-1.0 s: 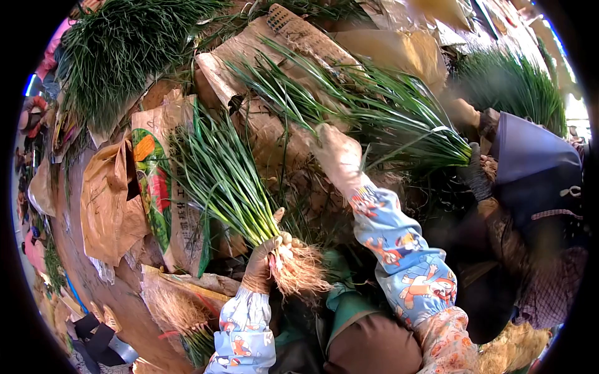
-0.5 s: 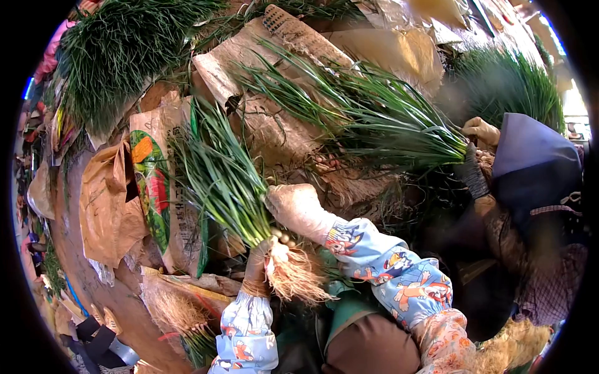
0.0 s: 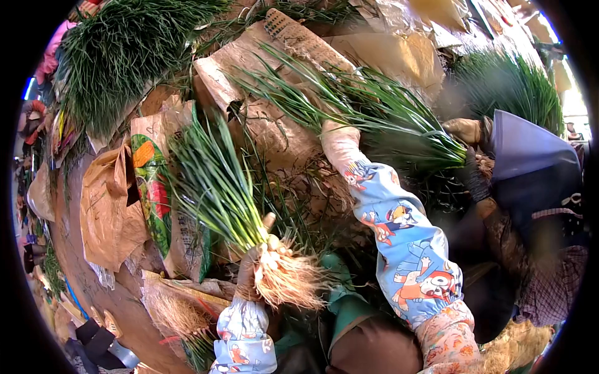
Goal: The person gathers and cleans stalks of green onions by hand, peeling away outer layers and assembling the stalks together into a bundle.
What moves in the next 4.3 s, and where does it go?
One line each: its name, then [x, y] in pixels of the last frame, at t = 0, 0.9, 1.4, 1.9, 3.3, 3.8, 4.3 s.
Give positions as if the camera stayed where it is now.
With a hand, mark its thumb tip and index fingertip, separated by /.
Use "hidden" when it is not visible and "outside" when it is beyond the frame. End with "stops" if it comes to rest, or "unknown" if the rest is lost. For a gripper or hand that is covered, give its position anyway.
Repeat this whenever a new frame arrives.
bundle of green onions: [234, 208] [240, 216] [242, 216] [249, 215] outside [293, 347] outside
small bunch of green onion stalks: [295, 103] [255, 188] [257, 187] hidden hidden hidden hidden
left hand: [263, 249]/[273, 220] [271, 249]/[277, 238] [260, 258]/[266, 248] [255, 259]/[262, 248] outside outside unknown
right hand: [326, 128]/[330, 126] [299, 188]/[298, 195] [322, 195]/[323, 187] [271, 238]/[278, 233] outside [237, 368]/[265, 310] unknown

